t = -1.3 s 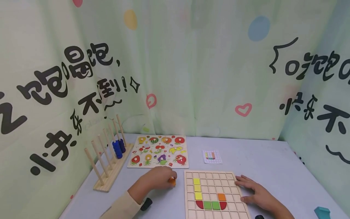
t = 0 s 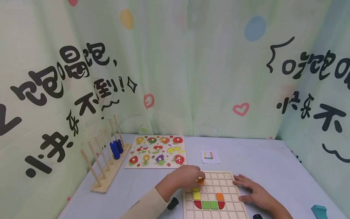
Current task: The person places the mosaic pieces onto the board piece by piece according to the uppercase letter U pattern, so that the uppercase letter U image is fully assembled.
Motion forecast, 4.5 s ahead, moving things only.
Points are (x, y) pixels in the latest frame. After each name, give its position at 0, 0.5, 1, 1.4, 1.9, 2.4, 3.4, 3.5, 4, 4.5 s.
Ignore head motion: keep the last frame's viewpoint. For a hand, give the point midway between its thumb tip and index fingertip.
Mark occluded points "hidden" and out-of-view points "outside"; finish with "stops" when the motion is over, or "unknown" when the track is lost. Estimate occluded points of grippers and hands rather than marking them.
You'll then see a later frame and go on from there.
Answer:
orange square mosaic tile: (201, 181) (209, 184) (209, 190) (210, 189) (211, 188) (217, 188) stops
left hand: (207, 183) (215, 185) (217, 187) (216, 189) (217, 189) (224, 189) (223, 187) (221, 185) (206, 182) (195, 179)

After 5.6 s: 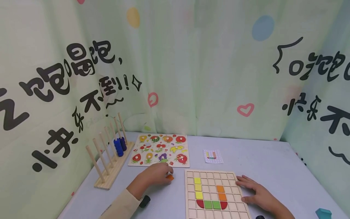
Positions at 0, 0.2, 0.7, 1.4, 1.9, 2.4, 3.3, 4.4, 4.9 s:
orange square mosaic tile: (170, 178) (170, 178) (169, 177) (170, 175) (173, 175) (180, 174) (195, 175) (216, 181) (219, 182)
left hand: (177, 178) (177, 178) (174, 176) (177, 176) (180, 176) (186, 174) (201, 175) (222, 181) (226, 182)

